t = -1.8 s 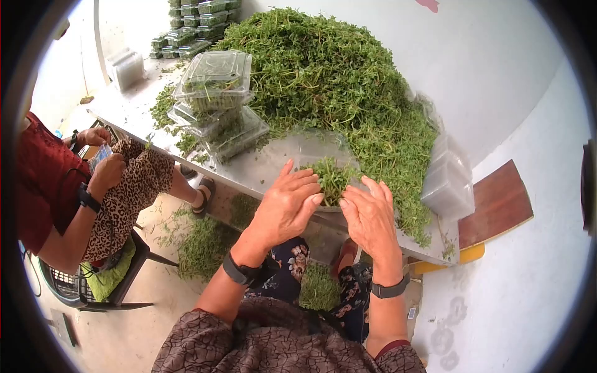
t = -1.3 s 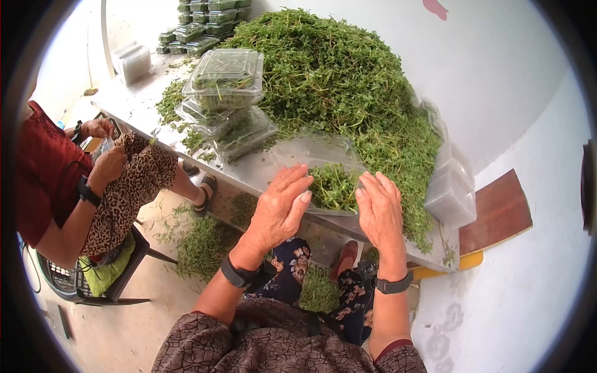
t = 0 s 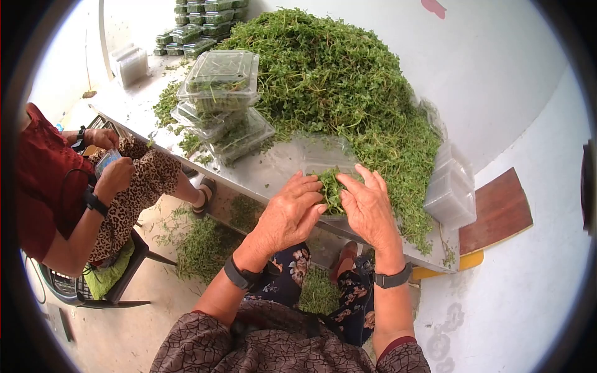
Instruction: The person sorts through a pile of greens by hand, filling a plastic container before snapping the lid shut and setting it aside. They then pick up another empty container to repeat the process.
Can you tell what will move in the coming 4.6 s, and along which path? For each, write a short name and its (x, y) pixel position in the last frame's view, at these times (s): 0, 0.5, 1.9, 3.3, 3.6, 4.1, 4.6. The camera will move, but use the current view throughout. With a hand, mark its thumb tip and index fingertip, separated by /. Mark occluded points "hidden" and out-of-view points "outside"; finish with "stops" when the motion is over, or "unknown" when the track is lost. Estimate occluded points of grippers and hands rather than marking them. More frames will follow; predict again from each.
left hand: (322, 208)/(321, 199) (341, 203)/(341, 180) (306, 209)/(316, 189) (317, 227)/(334, 211) (314, 226)/(326, 208) (322, 228)/(333, 209) (348, 222)/(366, 196)
right hand: (341, 193)/(342, 175) (346, 198)/(342, 184) (367, 228)/(371, 208) (359, 226)/(372, 201) (364, 218)/(378, 194) (358, 206)/(369, 190) (363, 206)/(366, 196)

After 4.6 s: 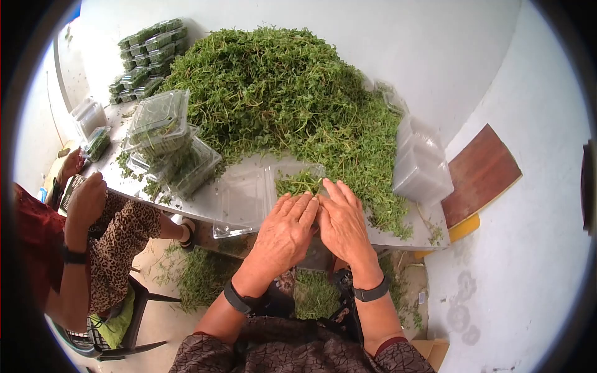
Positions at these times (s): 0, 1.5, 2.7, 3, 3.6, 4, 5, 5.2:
clear plastic clamshell container of greens: (278, 193) (268, 188) (268, 192) (267, 195) (286, 207) stops
leafy green sprigs: hidden (369, 160) (364, 169) (367, 170) (363, 171) (332, 157) (295, 184) (298, 189)
left hand: (307, 227)/(316, 198) (296, 225)/(303, 210) (299, 227)/(304, 213) (301, 228)/(305, 215) (302, 229)/(307, 203) (315, 173)/(313, 155) (277, 160)/(294, 164) (279, 163)/(298, 169)
right hand: (320, 208)/(322, 197) (364, 162)/(363, 154) (372, 154)/(374, 158) (379, 153)/(378, 153) (378, 147)/(377, 137) (332, 164)/(334, 166) (330, 195)/(332, 160) (326, 203)/(327, 168)

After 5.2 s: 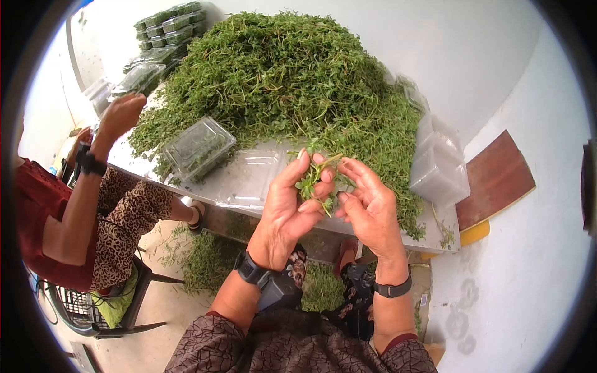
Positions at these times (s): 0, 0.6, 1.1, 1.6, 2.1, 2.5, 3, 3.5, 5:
leafy green sprigs: (314, 179) (301, 185) (281, 196) (294, 227) (354, 266) (364, 269) (364, 273) (356, 265) (317, 180)
thin plant stem: hidden (345, 190) (400, 211) (407, 256) (410, 262) (405, 262) (412, 267) (435, 253) hidden
left hand: (297, 149)/(316, 158) (288, 155)/(305, 167) (267, 168)/(287, 177) (282, 195)/(301, 208) (351, 248)/(363, 258) (380, 290)/(383, 276) (379, 291)/(378, 289) (371, 285)/(368, 290) (309, 177)/(302, 153)
right hand: (343, 196)/(346, 159) (360, 179)/(351, 174) (434, 196)/(426, 193) (449, 236)/(447, 236) (444, 247)/(447, 250) (436, 249)/(439, 254) (444, 252)/(446, 258) (458, 249)/(456, 254) (337, 284)/(335, 284)

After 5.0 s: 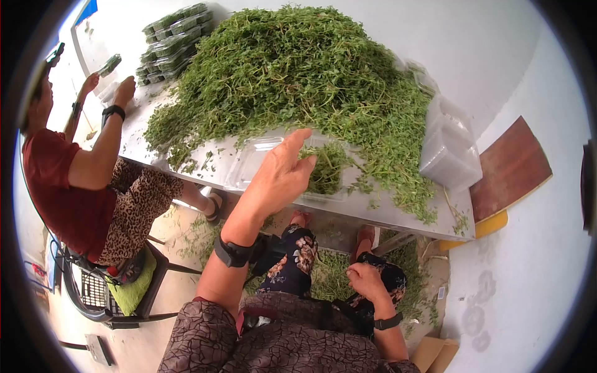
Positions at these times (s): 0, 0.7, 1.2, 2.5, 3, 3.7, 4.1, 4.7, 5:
clear plastic clamshell container of greens: (303, 168) (303, 168) (286, 160) (287, 163) (299, 168) (292, 164) (292, 164) (290, 162) (289, 160)
left hand: (310, 157)/(304, 136) (299, 198)/(304, 176) (307, 194)/(307, 169) (292, 166)/(293, 148) (296, 165)/(300, 157) (283, 154)/(284, 145) (295, 174)/(292, 162) (321, 200)/(314, 186) (315, 194)/(310, 184)
right hand: (348, 272)/(346, 271) (373, 252)/(371, 247) (355, 200)/(357, 184) (315, 171)/(312, 157) (313, 162)/(308, 158) (321, 148)/(316, 143) (344, 161)/(340, 153) (325, 170)/(328, 167) (328, 169)/(329, 167)

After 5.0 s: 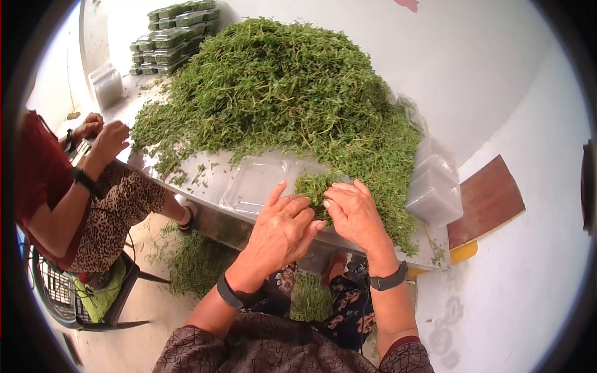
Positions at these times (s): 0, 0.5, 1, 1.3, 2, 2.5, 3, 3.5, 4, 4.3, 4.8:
clear plastic clamshell container of greens: (293, 189) (298, 186) (296, 187) (295, 187) (296, 188) (296, 189) (294, 191) (294, 191) (294, 191) (294, 188) (305, 193)
small bunch of greens: hidden hidden hidden (343, 148) (364, 150) (385, 158) (373, 190) (314, 183) (320, 183) hidden hidden
left hand: (318, 226)/(313, 216) (337, 228)/(325, 200) (339, 228)/(323, 202) (339, 228)/(323, 202) (339, 228)/(323, 202) (340, 228)/(326, 203) (323, 230)/(319, 201) (283, 243)/(285, 226) (283, 230)/(285, 211) (293, 221)/(300, 198) (313, 209)/(317, 184)
right hand: (329, 201)/(329, 199) (337, 194)/(330, 184) (348, 174)/(340, 168) (344, 153)/(342, 137) (373, 144)/(370, 143) (403, 146)/(399, 140) (394, 180)/(389, 172) (345, 193)/(329, 177) (346, 192)/(342, 172) (324, 202)/(319, 186) (348, 200)/(344, 181)

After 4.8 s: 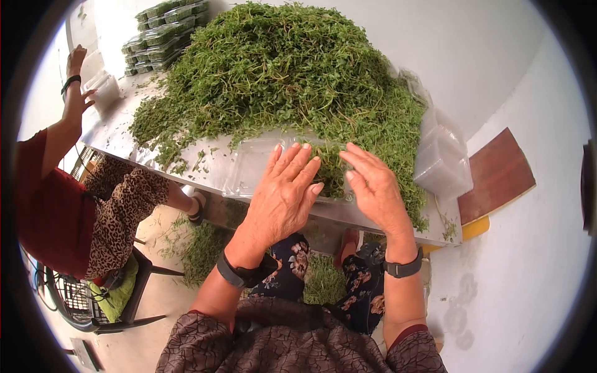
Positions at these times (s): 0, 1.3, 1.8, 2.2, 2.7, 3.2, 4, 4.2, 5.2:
clear plastic clamshell container of greens: (304, 169) (297, 163) (298, 166) (298, 168) (297, 167) (293, 168) (295, 172) (294, 181) (325, 179)
left hand: (314, 184)/(316, 159) (322, 180)/(321, 169) (314, 179)/(315, 168) (318, 188)/(314, 168) (317, 189)/(314, 170) (231, 200)/(228, 178) (224, 212)/(234, 198) (241, 226)/(253, 210) (323, 240)/(350, 226)
right hand: (350, 173)/(345, 154) (330, 206)/(337, 197) (338, 200)/(343, 179) (330, 176)/(331, 153) (334, 175)/(333, 163) (322, 175)/(320, 159) (339, 162)/(338, 150) (332, 166)/(329, 156) (361, 212)/(359, 178)

